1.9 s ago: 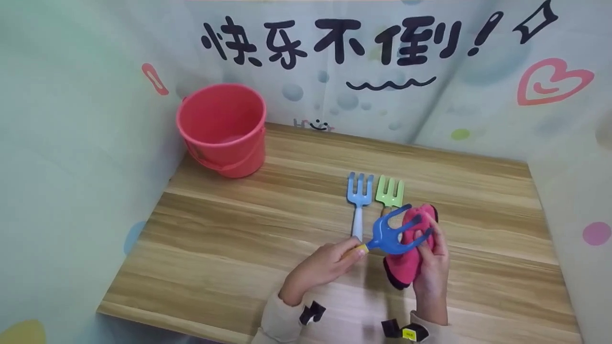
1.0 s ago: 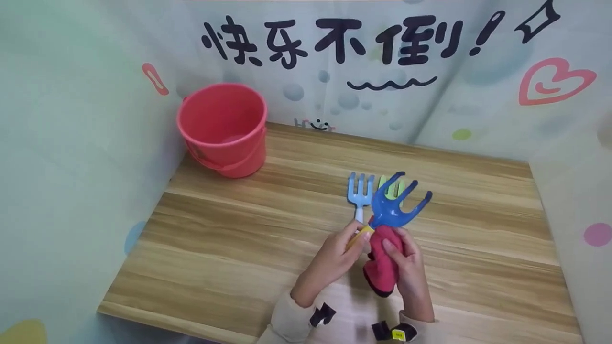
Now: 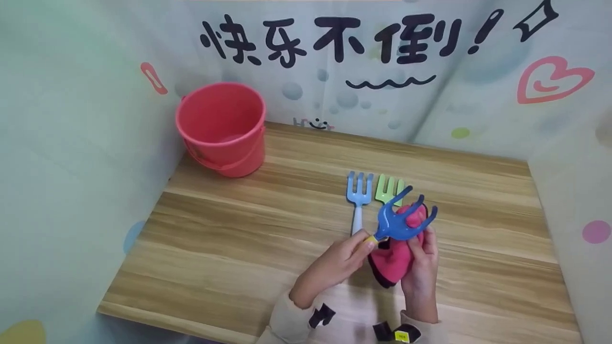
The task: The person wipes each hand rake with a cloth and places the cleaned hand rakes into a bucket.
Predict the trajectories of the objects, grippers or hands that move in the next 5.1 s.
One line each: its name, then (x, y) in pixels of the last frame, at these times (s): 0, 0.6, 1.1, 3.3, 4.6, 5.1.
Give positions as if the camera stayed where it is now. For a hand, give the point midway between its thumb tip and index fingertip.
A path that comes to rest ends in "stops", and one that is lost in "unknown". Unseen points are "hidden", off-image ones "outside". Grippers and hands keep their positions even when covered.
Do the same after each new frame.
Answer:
dark blue hand rake with yellow handle: (390, 226) (386, 235) (371, 244) (387, 243) (397, 230) (393, 238)
pink cloth with black edge: (397, 252) (405, 252) (416, 236) hidden hidden hidden
left hand: (372, 240) (365, 244) (348, 247) (363, 254) (372, 245) (370, 251)

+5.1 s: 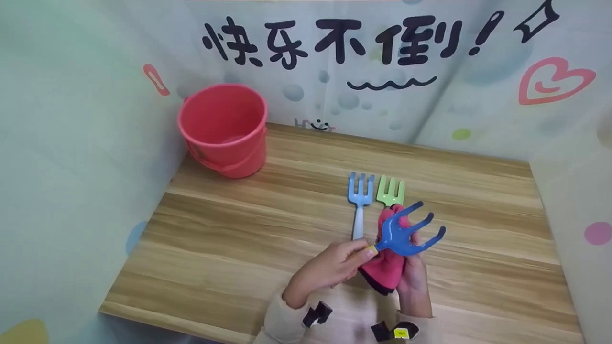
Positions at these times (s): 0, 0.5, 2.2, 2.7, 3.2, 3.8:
dark blue hand rake with yellow handle: (394, 239) (389, 246) (387, 236) (383, 243) (381, 250) (371, 251)
pink cloth with black edge: hidden (401, 246) hidden hidden (411, 259) (412, 256)
left hand: (371, 251) (364, 256) (364, 243) (356, 250) (353, 253) (343, 253)

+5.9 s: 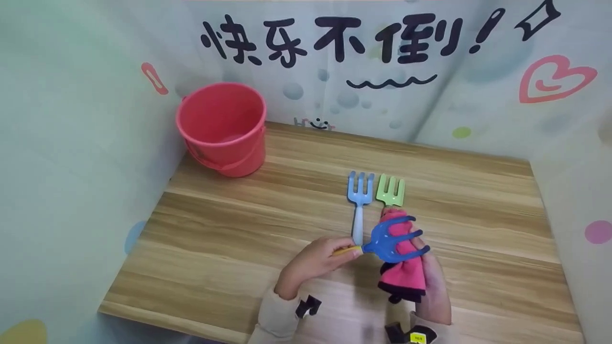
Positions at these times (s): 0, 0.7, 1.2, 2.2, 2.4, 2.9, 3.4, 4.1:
dark blue hand rake with yellow handle: (381, 245) (371, 245) (368, 226) (365, 238) (367, 239) (368, 243) (372, 244) (363, 227)
pink cloth with black edge: hidden (420, 246) (388, 239) (381, 234) (383, 235) (387, 236) (398, 234) (408, 244)
left hand: (355, 249) (347, 248) (356, 236) (356, 241) (354, 244) (354, 246) (352, 252) (346, 237)

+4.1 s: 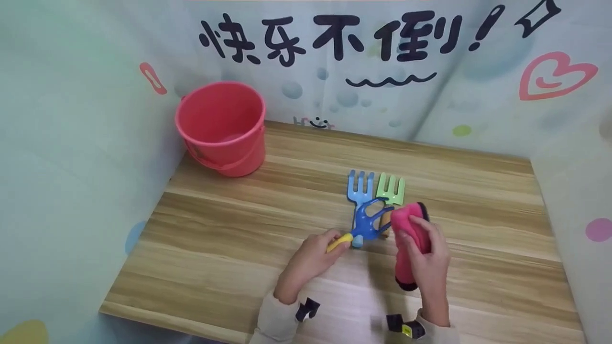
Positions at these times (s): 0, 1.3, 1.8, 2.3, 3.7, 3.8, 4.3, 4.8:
dark blue hand rake with yellow handle: (363, 226) (372, 245) (375, 243) (379, 246) (361, 217) (360, 214) (361, 209) (388, 240)
pink cloth with black edge: (408, 243) (391, 235) (395, 232) (402, 232) (418, 247) (416, 247) (396, 254) hidden
left hand: (346, 236) (357, 248) (356, 249) (358, 254) (342, 231) (340, 227) (342, 227) (361, 251)
right hand: (405, 220) (386, 221) (389, 220) (397, 223) (420, 218) (418, 217) (398, 218) unknown

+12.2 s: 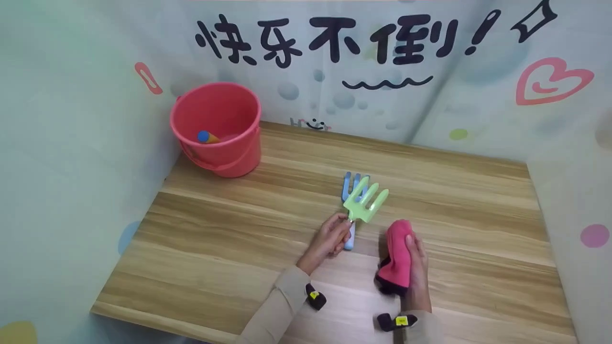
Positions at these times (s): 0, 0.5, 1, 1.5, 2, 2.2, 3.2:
pink cloth with black edge: hidden (374, 237) (361, 224) (368, 223) (386, 220) (391, 216) (363, 225)

